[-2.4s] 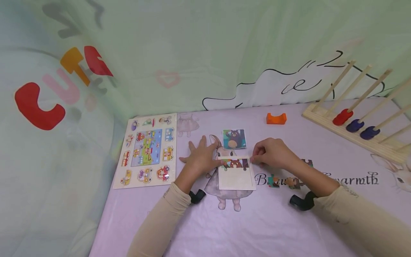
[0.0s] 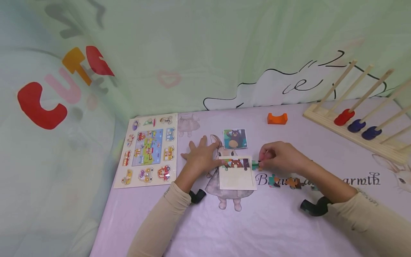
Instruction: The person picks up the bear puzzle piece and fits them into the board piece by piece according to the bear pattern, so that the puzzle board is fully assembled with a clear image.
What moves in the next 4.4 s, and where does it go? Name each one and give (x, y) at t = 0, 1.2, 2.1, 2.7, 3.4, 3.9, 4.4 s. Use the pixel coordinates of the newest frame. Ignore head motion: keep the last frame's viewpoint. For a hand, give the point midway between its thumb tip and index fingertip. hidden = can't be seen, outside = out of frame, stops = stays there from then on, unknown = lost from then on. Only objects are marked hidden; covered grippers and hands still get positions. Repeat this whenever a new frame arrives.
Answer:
green jigsaw piece: (256, 165) (247, 165) (232, 168) (229, 170) stops
left hand: (232, 152) (233, 167) (233, 166) stops
right hand: (268, 163) (260, 165) (245, 167) (241, 167) stops

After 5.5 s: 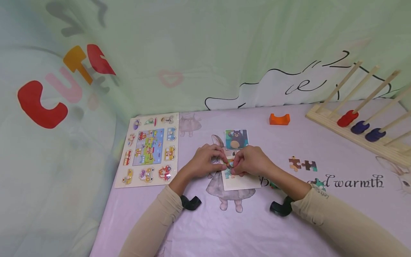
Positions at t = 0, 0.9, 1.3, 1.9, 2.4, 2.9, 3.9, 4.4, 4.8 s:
right hand: (242, 170) (248, 165) (248, 164) (244, 171) stops

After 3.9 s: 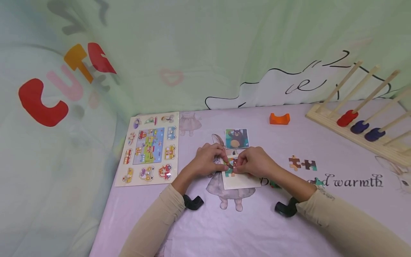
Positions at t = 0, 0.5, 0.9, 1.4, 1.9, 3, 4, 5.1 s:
brown and tan bear jigsaw piece: (295, 162) (295, 162) (295, 162) (295, 162) (295, 162) (294, 163) (294, 162) (265, 164)
right hand: (246, 170) (246, 171) (246, 171) (263, 160) (286, 153) (301, 160) (302, 159) (272, 160)

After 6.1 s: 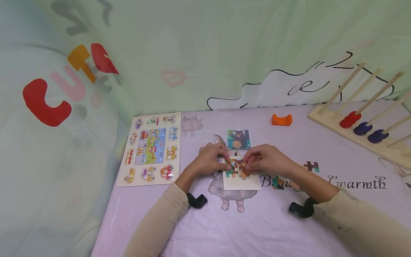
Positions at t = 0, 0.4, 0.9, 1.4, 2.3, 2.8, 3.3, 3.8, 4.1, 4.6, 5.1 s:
right hand: (253, 166) (251, 166) (251, 167) (251, 166) (254, 167) (253, 170) (253, 170) (253, 170) (255, 169) (275, 160) (301, 153)

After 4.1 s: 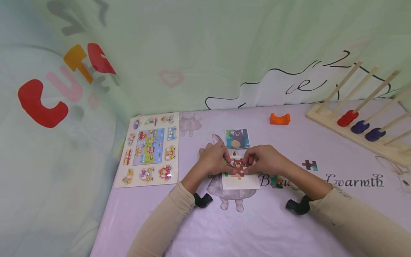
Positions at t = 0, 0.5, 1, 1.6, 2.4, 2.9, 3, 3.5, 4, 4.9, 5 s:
dark brown and teal jigsaw piece: (310, 165) (310, 165) (310, 165) (310, 165) (309, 165) (308, 165) (308, 165) (298, 165) (284, 166) (262, 165) (260, 165)
right hand: (254, 168) (273, 159) (299, 152) (314, 159) (315, 165) (314, 165) (313, 164) (305, 162) (290, 162) (269, 161) (267, 161)

